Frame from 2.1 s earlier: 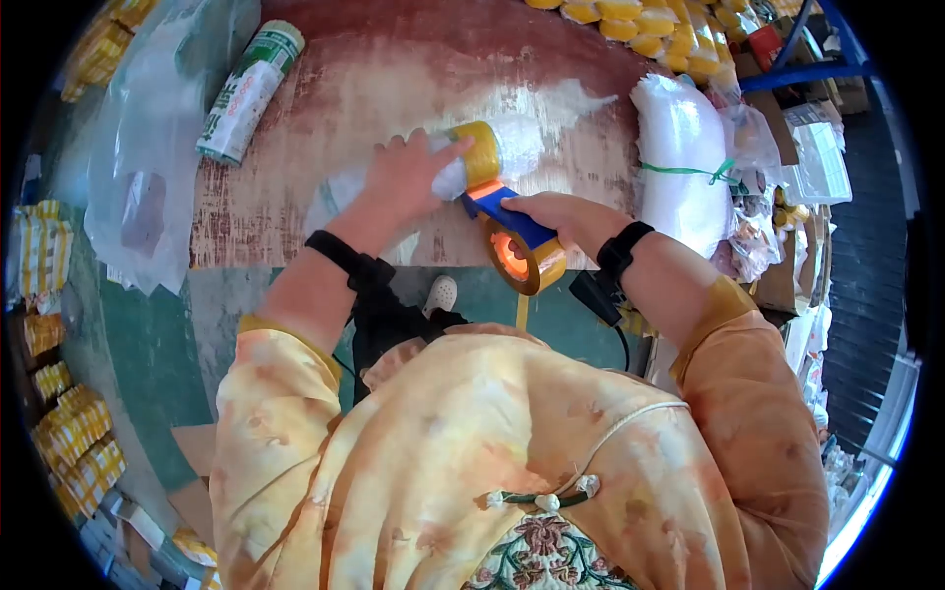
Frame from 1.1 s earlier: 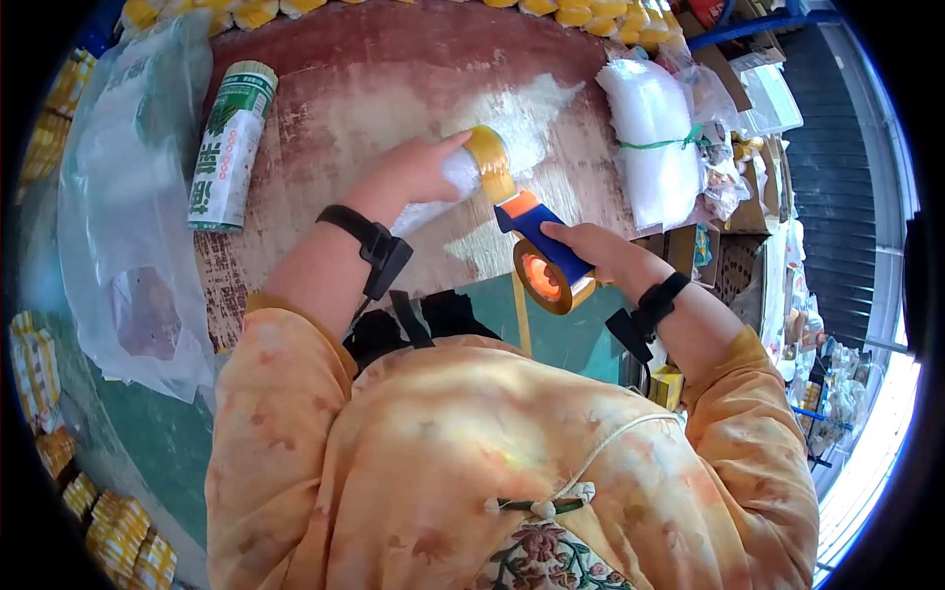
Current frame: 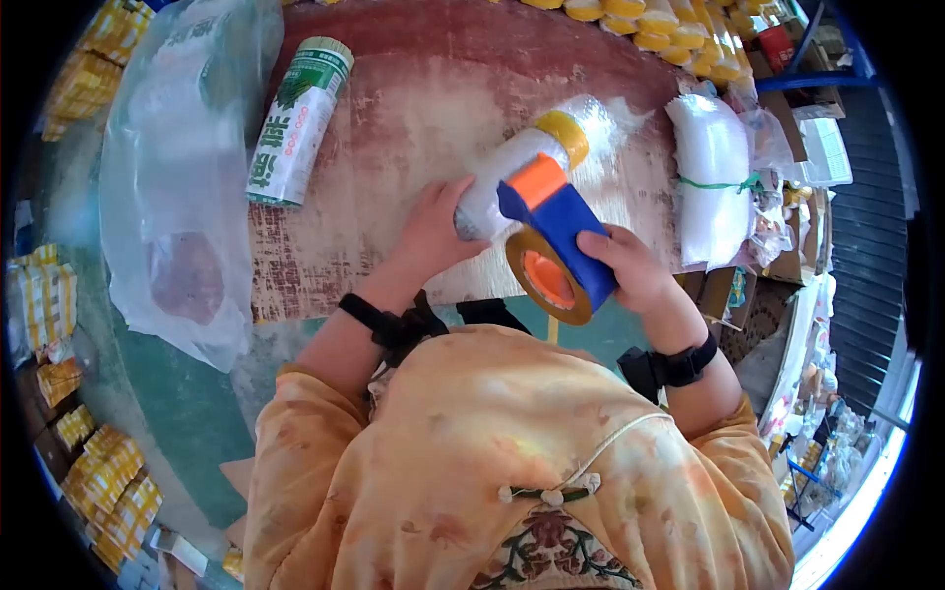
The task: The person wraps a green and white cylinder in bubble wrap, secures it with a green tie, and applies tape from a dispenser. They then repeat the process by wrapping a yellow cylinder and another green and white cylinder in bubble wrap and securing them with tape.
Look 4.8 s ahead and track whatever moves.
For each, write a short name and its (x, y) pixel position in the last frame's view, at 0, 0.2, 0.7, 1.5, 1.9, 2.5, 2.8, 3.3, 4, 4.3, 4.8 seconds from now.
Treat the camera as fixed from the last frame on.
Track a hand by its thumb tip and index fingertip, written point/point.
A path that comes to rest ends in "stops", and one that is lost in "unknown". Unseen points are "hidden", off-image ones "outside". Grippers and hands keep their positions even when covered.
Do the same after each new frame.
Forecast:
bubble-wrapped cylinder with yellow tape: (520, 165) (523, 167) (536, 172) (517, 153) (506, 162) (477, 127) (466, 129) (472, 160) (413, 137) (445, 164) (428, 164)
blue and orange tape dispenser: (558, 239) (535, 256) (548, 278) (542, 254) (553, 282) (494, 228) (503, 235) (571, 291) (461, 235) (528, 265) (484, 257)
left hand: (480, 245)/(470, 179) (481, 243)/(470, 178) (518, 185)/(513, 134) (509, 175)/(527, 100) (517, 170)/(513, 96) (482, 151)/(471, 86) (476, 146)/(457, 87) (490, 175)/(453, 124) (420, 159)/(394, 101) (458, 180)/(417, 127) (422, 180)/(403, 119)
right hand: (577, 231)/(556, 241) (535, 249)/(540, 264) (540, 271)/(548, 279) (519, 246)/(526, 252) (560, 284)/(566, 285) (488, 224)/(504, 237) (502, 227)/(511, 245) (572, 286)/(577, 292) (456, 235)/(476, 240) (531, 269)/(545, 265) (483, 261)/(496, 261)

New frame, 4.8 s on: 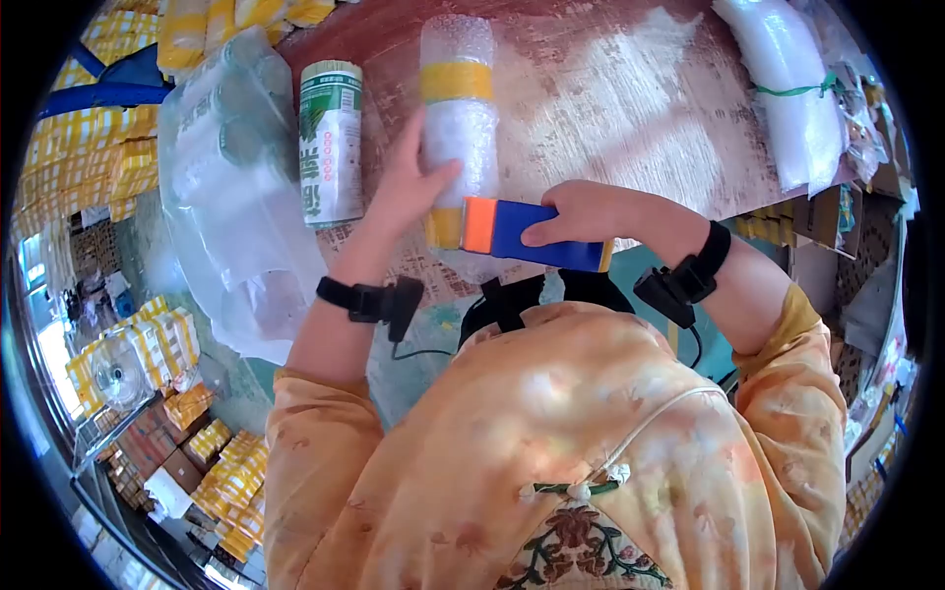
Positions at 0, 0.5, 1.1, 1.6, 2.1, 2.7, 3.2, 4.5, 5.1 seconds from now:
bubble-wrapped cylinder with yellow tape: (459, 147) (448, 149) (430, 145) (413, 150) (423, 146) (440, 177) (429, 198) (389, 254) (372, 261)
blue and orange tape dispenser: (534, 233) (607, 231) (529, 220) (525, 221) (574, 154) (593, 146) stops
left hand: (457, 166)/(419, 111) (460, 168)/(410, 105) (453, 171)/(412, 114) (426, 167)/(378, 118) (446, 156)/(391, 110) (468, 246)/(382, 152) (415, 252)/(393, 178) (425, 301)/(407, 277) (372, 262)/(349, 240)
right hand: (527, 241)/(554, 231) (602, 238)/(631, 226) (502, 226)/(549, 210) (516, 223)/(557, 207) (553, 147)/(564, 117) (455, 247)/(462, 151) (461, 251)/(466, 152) (365, 205)/(352, 180) (405, 265)/(388, 268)

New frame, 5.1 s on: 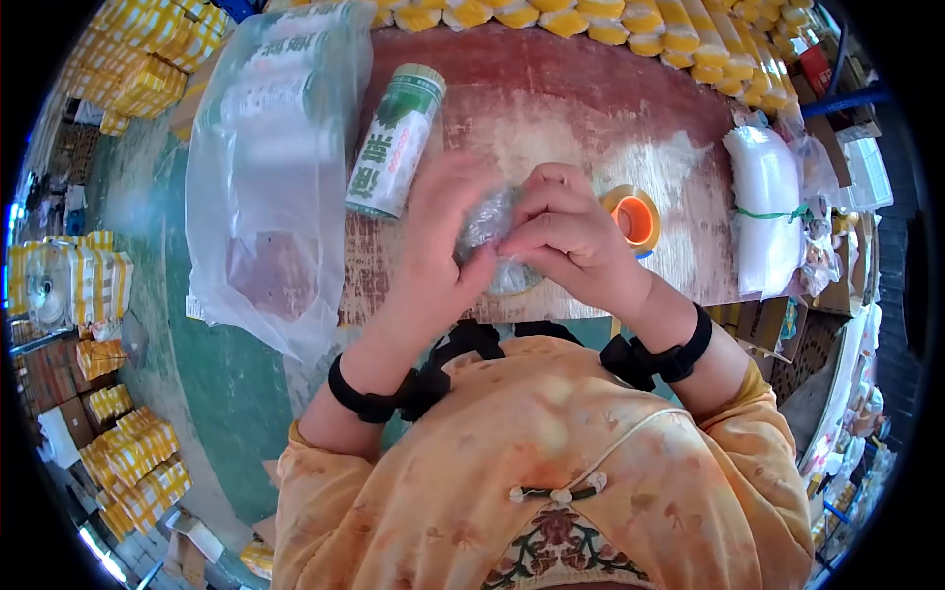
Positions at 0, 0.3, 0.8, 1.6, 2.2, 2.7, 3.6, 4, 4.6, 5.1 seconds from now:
bubble-wrapped cylinder with yellow tape: (499, 240) (505, 245) (510, 240) (542, 261) (551, 269) (522, 280) (513, 273) (510, 275) (524, 233) (536, 192)
blue and orange tape dispenser: (629, 221) (629, 221) (629, 221) (657, 249) (691, 309) (680, 245) (644, 277) (639, 293) (645, 338) (642, 277)
left hand: (492, 243)/(496, 213) (489, 257)/(484, 240) (513, 305)/(495, 231) (542, 316)/(539, 260) (551, 325)/(553, 274) (559, 337)/(561, 295) (554, 332)/(553, 290) (559, 336)/(555, 294) (568, 274)/(553, 227) (570, 209)/(564, 143)
right hand: (521, 254)/(519, 249) (514, 242)/(520, 230) (591, 188)/(592, 175) (660, 297)/(669, 263) (702, 377)/(694, 320) (747, 187)/(692, 223) (710, 209)/(652, 244) (704, 222)/(648, 262) (715, 305)/(661, 299) (699, 248)/(651, 250)

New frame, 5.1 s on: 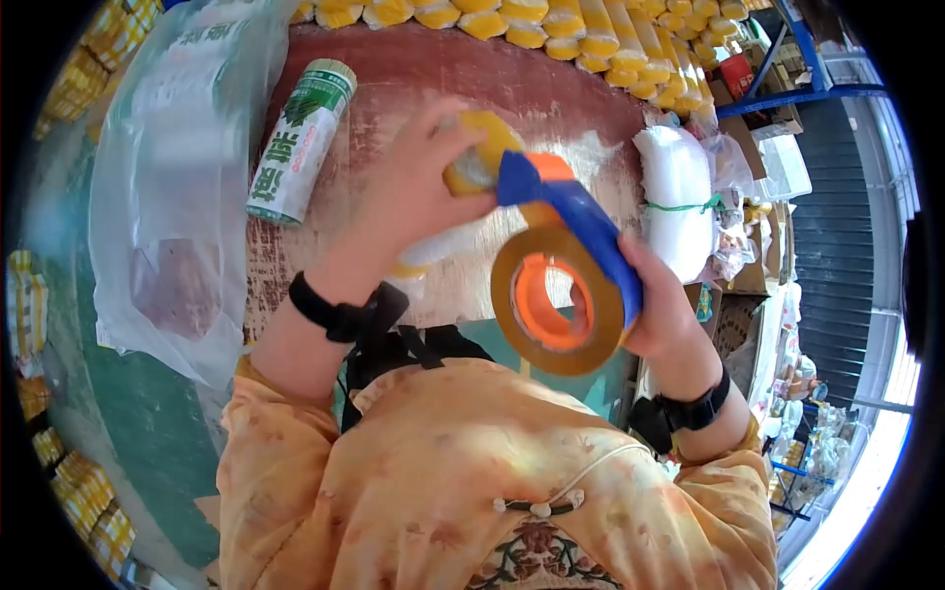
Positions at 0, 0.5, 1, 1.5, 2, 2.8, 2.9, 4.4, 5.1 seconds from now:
bubble-wrapped cylinder with yellow tape: (450, 184) (442, 186) (454, 197) (463, 205) (465, 213) (507, 233) (520, 235) (543, 259) (483, 260)
blue and orange tape dispenser: (565, 265) (526, 155) (534, 182) (473, 356) (440, 353) (533, 352) (542, 349) (494, 364) (488, 383)
left hand: (485, 201)/(482, 132) (475, 134)/(459, 101) (467, 220)/(456, 153) (467, 218)/(459, 155) (424, 214)/(473, 209) (473, 271)/(529, 270) (489, 273)/(544, 272) (522, 275)/(571, 264) (507, 266)/(498, 214)
right hand: (625, 233)/(573, 239) (556, 118)/(528, 127) (562, 155)/(533, 161) (511, 344)/(475, 346) (477, 335)/(441, 333) (564, 334)/(542, 343) (572, 331)/(551, 335) (515, 358)/(505, 353) (519, 371)/(495, 361)

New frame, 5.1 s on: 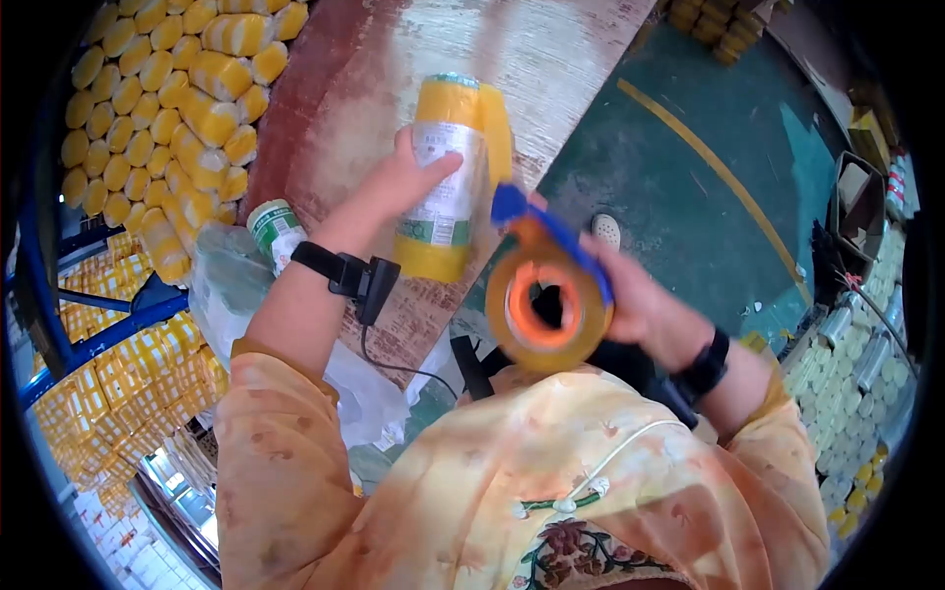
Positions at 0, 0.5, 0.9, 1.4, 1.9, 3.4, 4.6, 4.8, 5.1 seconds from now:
bubble-wrapped cylinder with yellow tape: (443, 177) (445, 178) (446, 185) (392, 197) (392, 203) (355, 258) (351, 285) (354, 277) (367, 265)
blue and orange tape dispenser: (548, 283) (492, 329) (508, 325) (528, 214) (565, 286) (526, 290) (517, 175) (474, 96) (460, 96)
left hand: (455, 160)/(414, 130) (434, 165)/(413, 130) (408, 219)/(475, 220) (415, 236)/(406, 170) (405, 230)/(413, 171) (436, 303)/(404, 259) (369, 308)/(347, 282) (374, 287)/(339, 266) (371, 253)/(324, 265)
right hand: (576, 238)/(539, 252) (512, 300)/(485, 316) (523, 281)/(497, 305) (510, 160)/(508, 190) (561, 259)/(567, 285) (470, 281)/(505, 282) (504, 198)/(538, 174) (481, 139)/(489, 104) (476, 124)/(461, 93)

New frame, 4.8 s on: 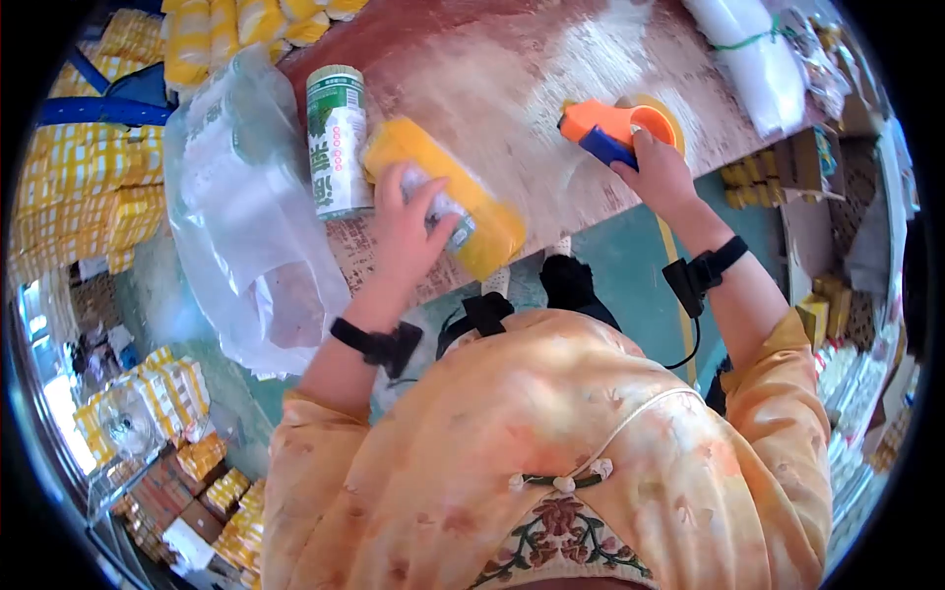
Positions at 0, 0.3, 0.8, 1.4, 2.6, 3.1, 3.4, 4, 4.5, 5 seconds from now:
bubble-wrapped cylinder with yellow tape: (443, 196) (446, 192) (428, 207) (435, 211) (480, 194) (438, 191) (480, 194) (435, 215) (421, 236) (436, 217)
blue and orange tape dispenser: (623, 133) (605, 121) (607, 127) (607, 127) (607, 127) (603, 123) (603, 124) (603, 61) (587, 118) (587, 96)
left hand: (453, 218)/(439, 178) (460, 185)/(396, 165) (422, 229)/(396, 228) (405, 255)/(462, 219) (487, 199)/(435, 159) (488, 240)/(385, 174) (509, 248)/(410, 160) (501, 254)/(388, 161) (492, 276)/(401, 167) (500, 245)/(437, 160)
right hand: (617, 167)/(636, 149) (611, 151)/(616, 124) (490, 239)/(481, 215) (541, 179)/(518, 174) (493, 223)/(471, 128) (604, 159)/(611, 127) (616, 162)/(625, 140) (583, 37)/(565, 58) (458, 129)/(538, 131) (461, 89)/(543, 109)

